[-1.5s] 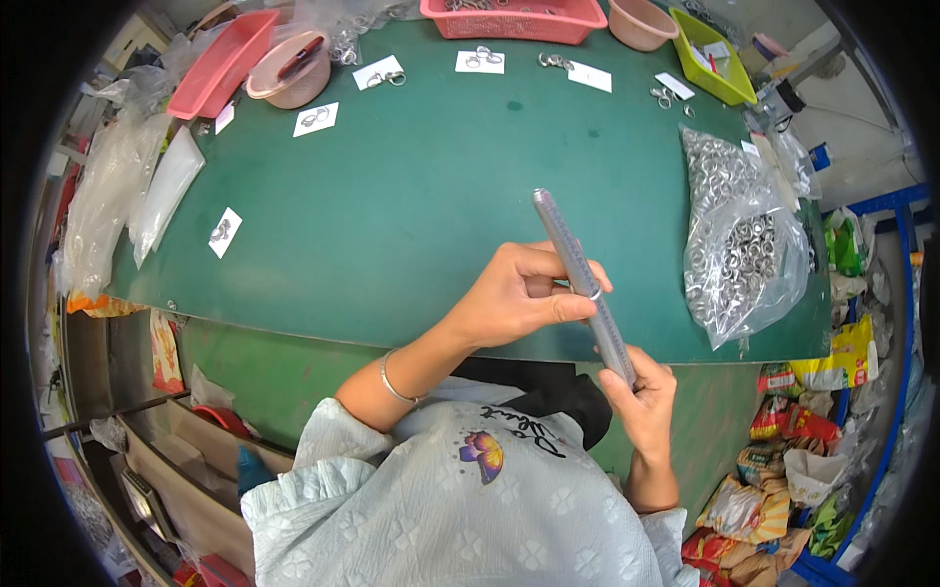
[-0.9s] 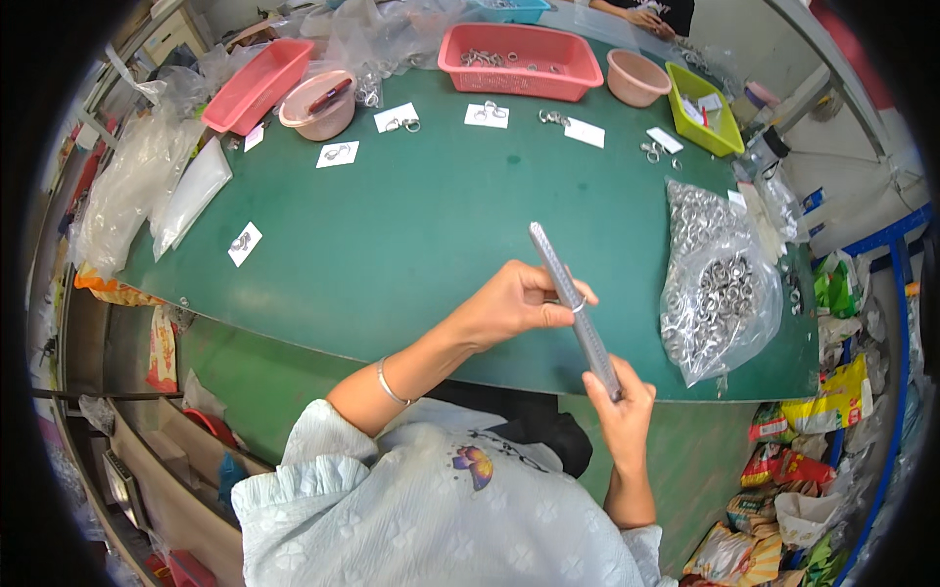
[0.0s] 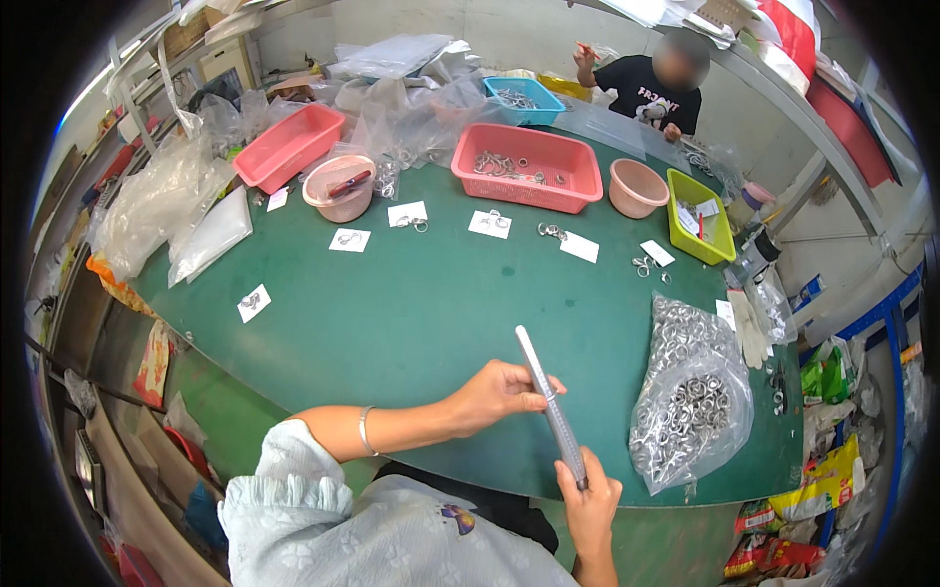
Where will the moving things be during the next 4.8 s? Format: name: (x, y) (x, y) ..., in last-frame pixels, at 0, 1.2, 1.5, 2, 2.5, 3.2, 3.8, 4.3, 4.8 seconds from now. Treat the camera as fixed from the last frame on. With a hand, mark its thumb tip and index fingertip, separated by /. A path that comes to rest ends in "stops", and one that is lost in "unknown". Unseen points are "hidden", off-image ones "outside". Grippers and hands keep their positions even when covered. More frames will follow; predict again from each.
tapered metal ring sizing stick: (552, 405) (516, 431) (523, 424) (510, 445) (565, 422) (566, 426) (577, 426) (695, 479) (700, 490)
silver metal ring: (551, 399) (521, 438) (527, 425) (501, 442) (488, 368) (474, 318) (499, 221) hidden hidden
left hand: (544, 404)/(560, 392) (529, 451)/(536, 437) (525, 435)/(535, 433) (500, 425)/(504, 424) (493, 376)/(508, 349) (485, 327)/(489, 313) (503, 234)/(501, 222) (673, 438)/(688, 431) (664, 446)/(680, 424)
right hand: (561, 464)/(577, 453) (540, 491)/(537, 480) (538, 486)/(544, 469) (543, 496)/(558, 479) (570, 481)/(575, 479) (565, 487)/(565, 484) (569, 480)/(568, 481) (643, 516)/(643, 507) (651, 522)/(647, 519)

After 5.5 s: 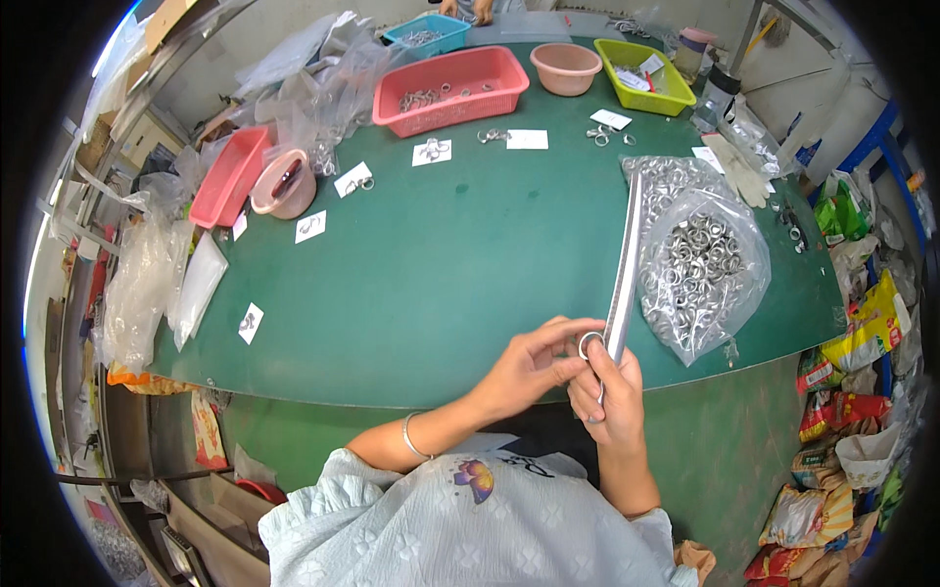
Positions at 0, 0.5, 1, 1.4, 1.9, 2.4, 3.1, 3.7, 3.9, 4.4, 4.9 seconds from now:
tapered metal ring sizing stick: (624, 282) (589, 303) (559, 365) (511, 361) (507, 359) (510, 353) (501, 355) (501, 357) (506, 343) (498, 349) (526, 360)
silver metal ring: (590, 345) (506, 318) (496, 331) (541, 380) (534, 375) (539, 372) (538, 380) (537, 383) (537, 376) (532, 372) (399, 278)
left hand: (583, 362)/(599, 330) (507, 336)/(509, 300) (497, 352)/(503, 313) (533, 399)/(549, 363) (529, 393)/(542, 358) (530, 390)/(546, 359) (535, 401)/(549, 367) (531, 407)/(551, 369) (528, 397)/(547, 362) (528, 390)/(538, 362) (389, 285)/(413, 260)
right hand: (598, 341)/(585, 351) (607, 366)/(581, 368) (600, 416)/(604, 395) (564, 415)/(577, 388) (556, 413)/(572, 388) (554, 414)/(574, 384) (552, 419)/(574, 383) (549, 419)/(568, 386) (548, 417)/(561, 384) (547, 408)/(562, 376) (569, 412)/(580, 391)

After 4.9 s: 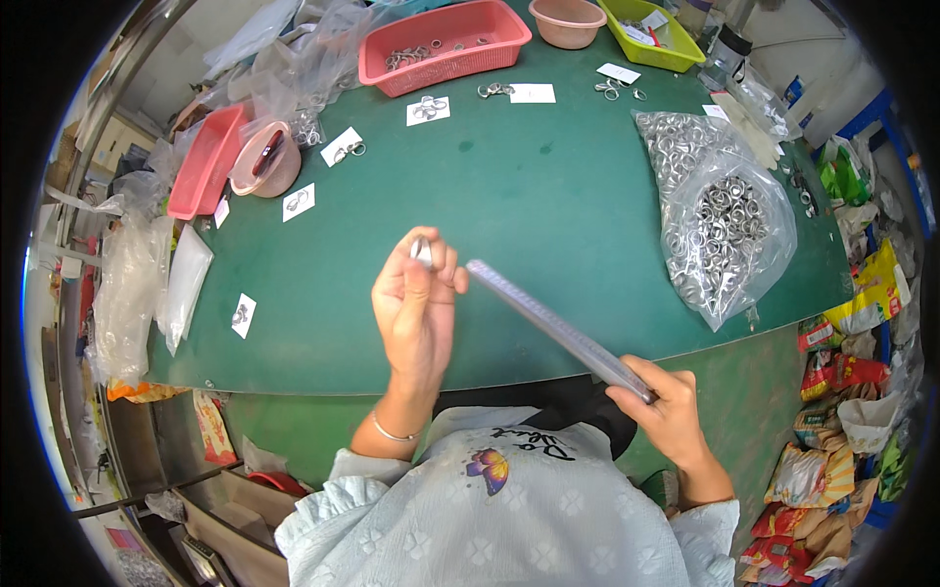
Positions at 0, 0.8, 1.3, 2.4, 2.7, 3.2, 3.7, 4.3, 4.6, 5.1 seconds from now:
tapered metal ring sizing stick: (562, 332) (592, 258) (606, 251) (709, 255) (724, 263) (719, 263) (717, 268) (734, 297) (816, 300) (792, 217)
silver metal ring: (421, 251) (589, 342) (588, 332) (636, 350) (637, 355) (640, 359) (637, 355) (655, 353) (764, 310) (778, 276)
left hand: (411, 260)/(435, 228) (593, 368)/(593, 328) (594, 355)/(600, 315) (635, 372)/(658, 342) (632, 384)/(651, 346) (632, 384)/(650, 349) (631, 380)/(649, 345) (650, 362)/(657, 350) (643, 368)/(655, 337) (628, 357)/(639, 334)
right hand: (611, 387)/(621, 363) (593, 334)/(574, 356) (598, 328)/(575, 337) (659, 355)/(652, 344) (657, 367)/(649, 354) (658, 370)/(654, 352) (659, 369)/(646, 349) (663, 358)/(667, 350) (771, 320)/(766, 322) (778, 248)/(782, 256)

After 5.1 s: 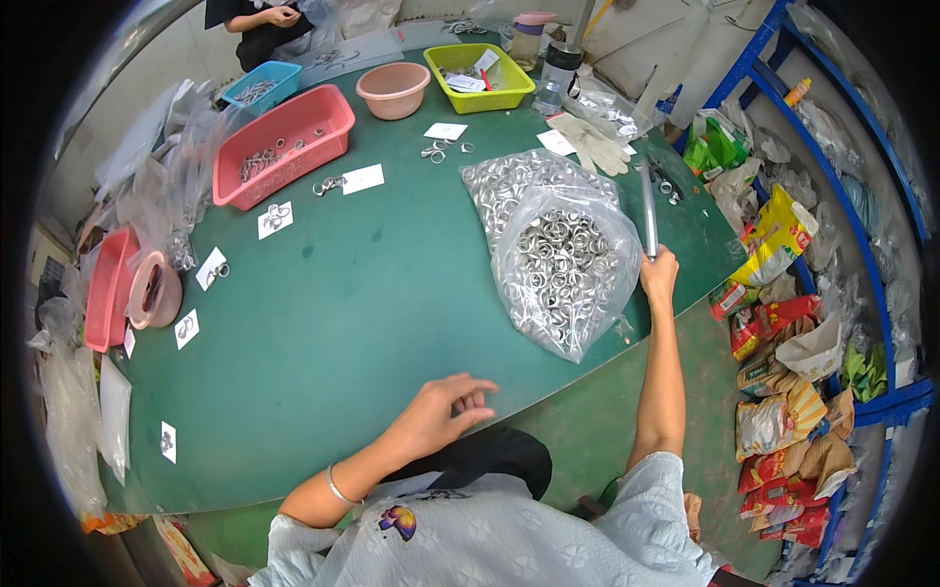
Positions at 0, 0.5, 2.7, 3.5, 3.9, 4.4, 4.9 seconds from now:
tapered metal ring sizing stick: (649, 213) (690, 262) (433, 419) (416, 420) stops
silver metal ring: (634, 283) (642, 252) stops
left hand: (489, 416)/(494, 391) (531, 255)/(525, 246) (437, 455)/(440, 417) (415, 455)/(426, 416) stops
right hand: (642, 249)/(649, 254) (660, 305)/(662, 302) (498, 455)/(501, 431) (489, 461)/(489, 431) stops

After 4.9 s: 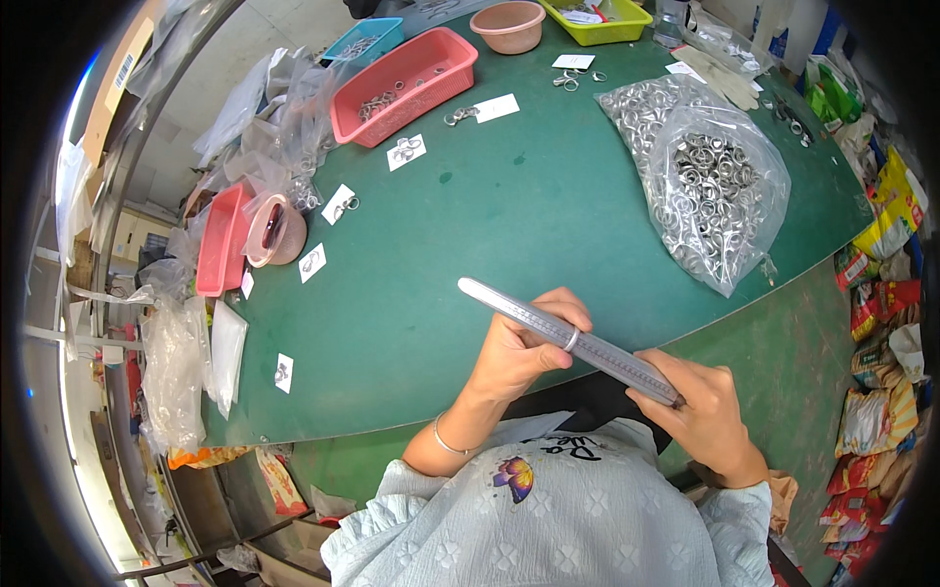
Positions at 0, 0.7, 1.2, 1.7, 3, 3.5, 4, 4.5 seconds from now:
tapered metal ring sizing stick: (570, 339) (568, 339) (574, 348) (577, 337) (657, 410) (750, 362) (870, 292) hidden
silver metal ring: hidden hidden hidden hidden (787, 196) (787, 196) (875, 242) hidden
silver metal ring: (572, 342) (570, 342) (578, 351) (580, 339) (654, 412) (760, 370) (870, 285) hidden
right hand: (634, 392)/(646, 357) (631, 397)/(640, 360) (639, 395)/(645, 366) (636, 390)/(642, 359) (666, 480)/(683, 452) (743, 434)/(758, 410) (861, 350)/(861, 340) unknown

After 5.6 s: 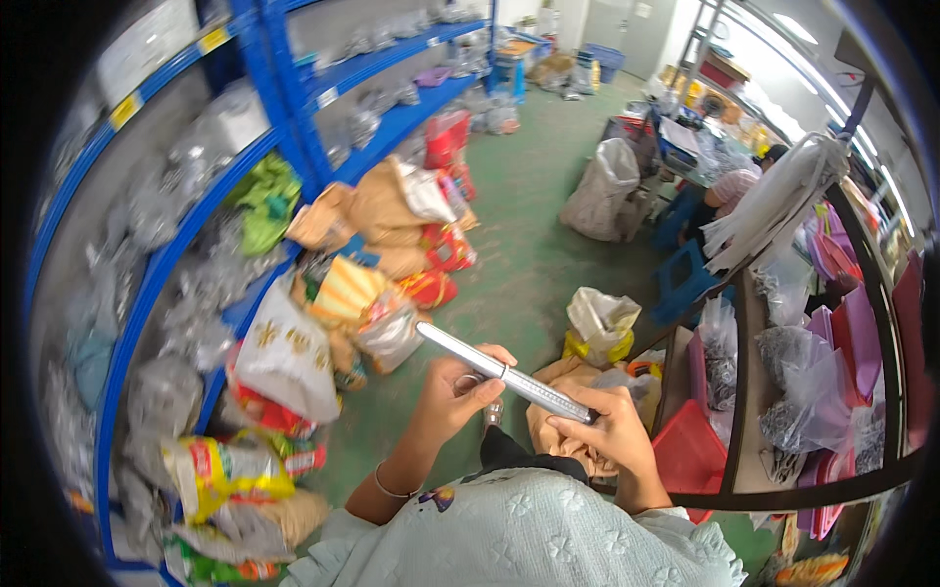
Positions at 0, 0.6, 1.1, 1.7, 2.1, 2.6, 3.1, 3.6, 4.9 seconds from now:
tapered metal ring sizing stick: (507, 374) (623, 158) (654, 123) (702, 156) (705, 170) (703, 177) (703, 178) (704, 179) (712, 166)
silver metal ring: (467, 384) (608, 132) hidden hidden hidden hidden hidden hidden hidden
silver metal ring: (504, 373) (625, 147) (655, 111) (703, 151) (706, 168) (705, 172) (705, 175) (706, 175) (709, 136)
left hand: (505, 383)/(510, 363) (620, 146)/(629, 147) (651, 109)/(659, 114) (701, 149)/(705, 153) (705, 165)/(707, 170) (704, 170)/(707, 174) (704, 173)/(706, 178) (706, 173)/(708, 177) (710, 137)/(712, 141)
right hand: (553, 422)/(555, 394) (635, 184)/(642, 176) (655, 134)/(663, 131) (702, 162)/(705, 163) (704, 173)/(707, 176) (700, 177)/(703, 182) (700, 178)/(702, 183) (701, 178)/(703, 183) (714, 167)/(718, 170)

